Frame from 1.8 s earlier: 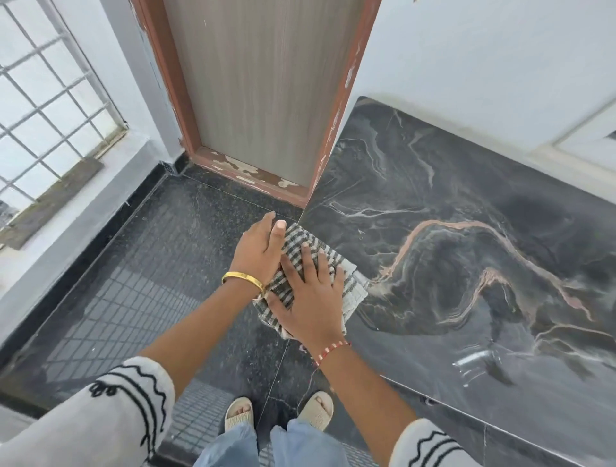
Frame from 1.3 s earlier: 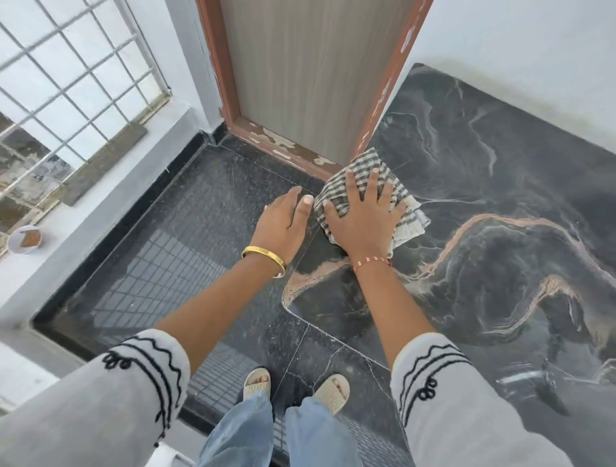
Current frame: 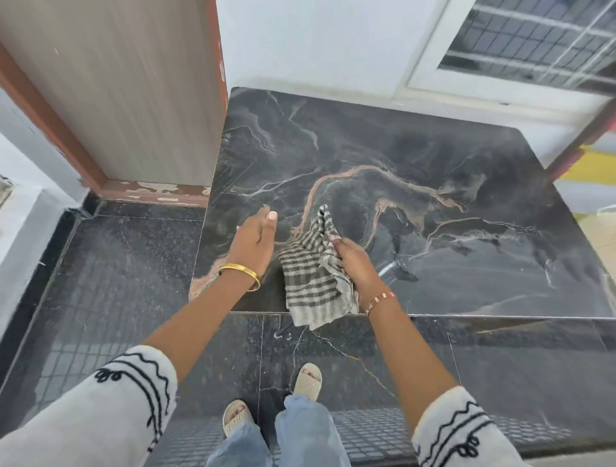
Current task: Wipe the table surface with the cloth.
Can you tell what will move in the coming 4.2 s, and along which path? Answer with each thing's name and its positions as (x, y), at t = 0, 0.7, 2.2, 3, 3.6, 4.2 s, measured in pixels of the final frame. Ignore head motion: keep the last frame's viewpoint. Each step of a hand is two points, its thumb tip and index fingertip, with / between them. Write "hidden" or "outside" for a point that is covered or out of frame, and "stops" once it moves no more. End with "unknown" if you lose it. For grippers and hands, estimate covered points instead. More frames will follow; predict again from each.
checkered cloth: (316, 274) (345, 276) (383, 272) (470, 282) (502, 236) (594, 263)
left hand: (273, 215)/(268, 207) (317, 238)/(311, 230) (377, 231)/(364, 220) (476, 267)/(454, 250) (525, 223)/(494, 214) (584, 245)/(547, 233)
right hand: (326, 239)/(323, 251) (328, 272)/(339, 258) (368, 264)/(379, 248) (462, 278)/(458, 261) (489, 233)/(491, 214) (584, 257)/(593, 246)

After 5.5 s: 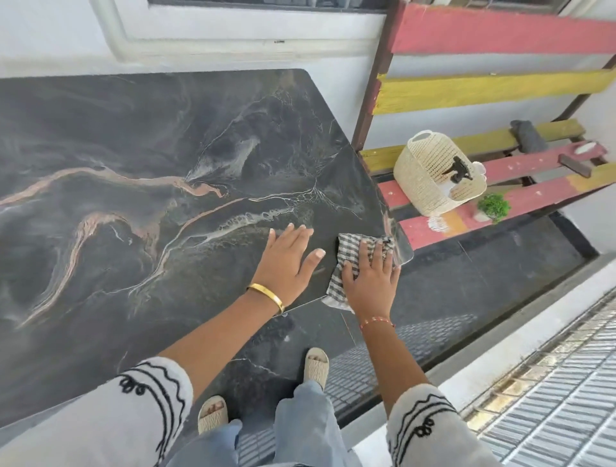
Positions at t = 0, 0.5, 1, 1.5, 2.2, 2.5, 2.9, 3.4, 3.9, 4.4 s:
checkered cloth: (358, 268) (375, 209) (366, 197) (390, 255) (287, 247) (292, 267) (287, 255) (216, 322) (334, 300) (391, 256)
left hand: (320, 250)/(311, 225) (371, 197)/(352, 186) (360, 194)/(339, 186) (365, 236)/(348, 221) (242, 208)/(237, 202) (236, 223)/(230, 212) (222, 235)/(217, 221) (199, 252)/(194, 242) (289, 250)/(283, 237) (367, 226)/(357, 218)
right hand: (349, 264)/(365, 241) (367, 203)/(385, 188) (357, 192)/(371, 176) (389, 255)/(399, 240) (296, 224)/(278, 237) (331, 211)/(328, 214) (266, 265)/(280, 230) (236, 355)/(213, 330) (329, 283)/(328, 261) (388, 226)/(386, 243)

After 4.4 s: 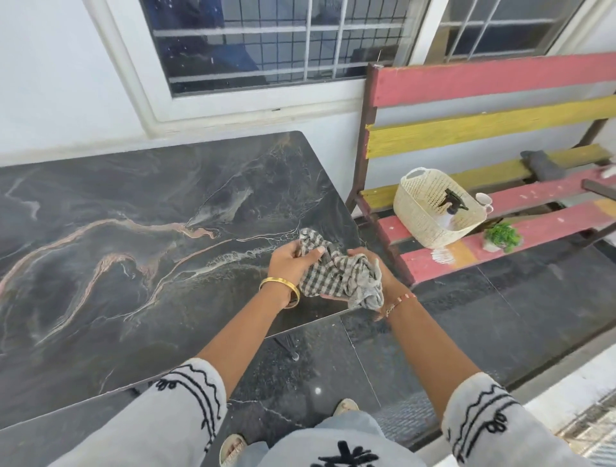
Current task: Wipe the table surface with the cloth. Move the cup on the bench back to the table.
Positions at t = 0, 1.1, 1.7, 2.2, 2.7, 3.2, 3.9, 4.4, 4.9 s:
checkered cloth: (337, 274) (406, 207) (408, 186) (431, 185) (436, 187) (422, 203) stops
left hand: (324, 251)/(318, 245) (422, 174)/(404, 181) (406, 171)/(396, 195) (427, 167)/(412, 181) (427, 175)/(430, 183) (423, 195)/(414, 202) (452, 173)/(463, 172) (505, 177)/(505, 184) (485, 208)/(475, 212)
right hand: (345, 251)/(335, 264) (412, 207)/(410, 196) (415, 172)/(407, 173) (441, 165)/(441, 175) (443, 178)/(447, 175) (442, 198)/(438, 200) (472, 179)/(464, 179) (507, 190)/(506, 191) (492, 209)/(489, 212)

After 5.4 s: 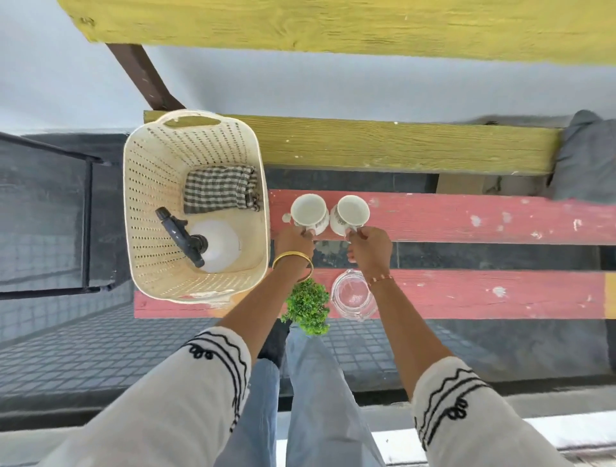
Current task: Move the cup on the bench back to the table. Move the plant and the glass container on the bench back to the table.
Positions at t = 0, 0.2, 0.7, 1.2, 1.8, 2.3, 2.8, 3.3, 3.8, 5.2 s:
white cup: (309, 213) (299, 207) (129, 211) outside outside outside outside outside outside outside
white cup: (350, 214) (346, 205) (225, 201) outside outside outside outside outside outside outside
left hand: (310, 229)/(310, 238) (305, 229)/(307, 236) (137, 267)/(163, 273) outside outside outside outside outside outside outside
right hand: (348, 230)/(348, 244) (339, 226)/(337, 242) (203, 251)/(225, 280) outside outside outside outside outside outside outside

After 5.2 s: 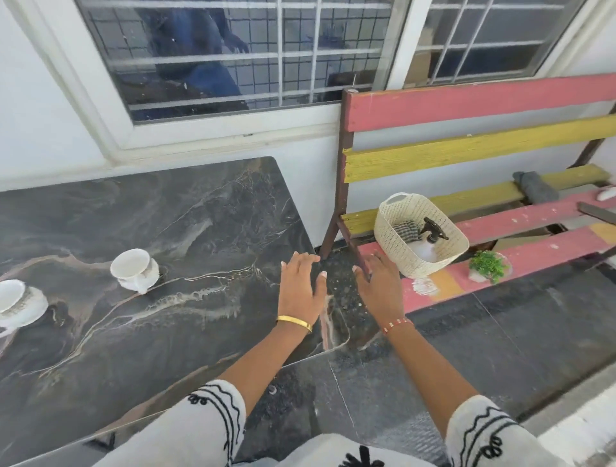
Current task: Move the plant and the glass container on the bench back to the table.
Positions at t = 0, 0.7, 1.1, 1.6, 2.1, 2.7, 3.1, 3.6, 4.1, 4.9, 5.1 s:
small green potted plant: (487, 267) (487, 267) (487, 267) (487, 267) (488, 268) (476, 277) (454, 294) (415, 284) (334, 259) (232, 221) (223, 218)
clear glass container: (503, 263) (503, 263) (503, 263) (503, 263) (497, 266) (490, 273) (466, 285) (424, 270) (351, 236) (262, 207) (250, 204)
left hand: (319, 271)/(318, 259) (454, 259)/(449, 249) (488, 242)/(483, 235) (496, 252)/(481, 255) (504, 260)/(476, 259) (480, 269)/(467, 271) (459, 285)/(441, 285) (421, 282)/(409, 278) (345, 255)/(319, 257) (230, 217)/(221, 218) (217, 215)/(208, 215)
right hand: (358, 268)/(365, 256) (482, 261)/(485, 252) (516, 255)/(512, 251) (522, 249)/(517, 250) (513, 263)/(508, 259) (506, 268)/(494, 264) (482, 280)/(470, 275) (443, 265)/(439, 265) (374, 228)/(364, 221) (279, 204)/(279, 198) (265, 204)/(266, 199)

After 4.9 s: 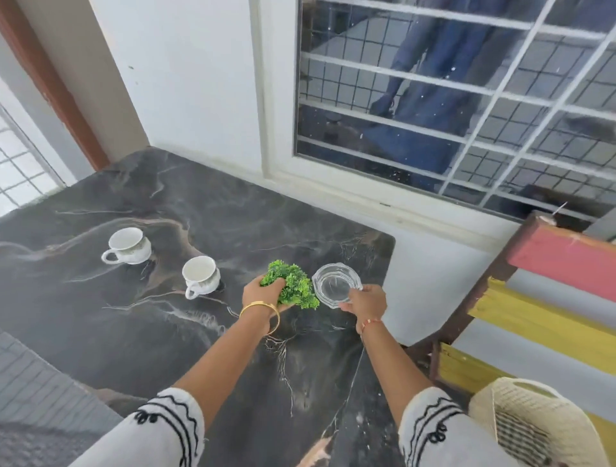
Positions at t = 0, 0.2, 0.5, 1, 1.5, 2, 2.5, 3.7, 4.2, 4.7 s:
small green potted plant: (290, 285) (287, 273) (278, 255) (278, 249) (265, 267) (177, 232) (82, 181) (116, 149) (125, 143) (110, 137)
clear glass container: (336, 285) (329, 274) (331, 254) (331, 241) stops
left hand: (285, 282)/(280, 277) (281, 271)/(277, 264) (273, 251)/(273, 244) (274, 246)/(274, 240) (263, 254)/(262, 253) (158, 200)/(170, 205) (63, 164)/(86, 166) (116, 143)/(117, 145) (123, 148)/(130, 149) (107, 156)/(112, 155)
right hand: (351, 295)/(356, 290) (339, 285)/(344, 280) (342, 258)/(341, 259) (325, 255)/(323, 257) (270, 240)/(271, 254) (190, 206)/(187, 220) (99, 158)/(101, 173) (123, 132)/(132, 152) (131, 129)/(135, 145) (128, 137)/(125, 152)

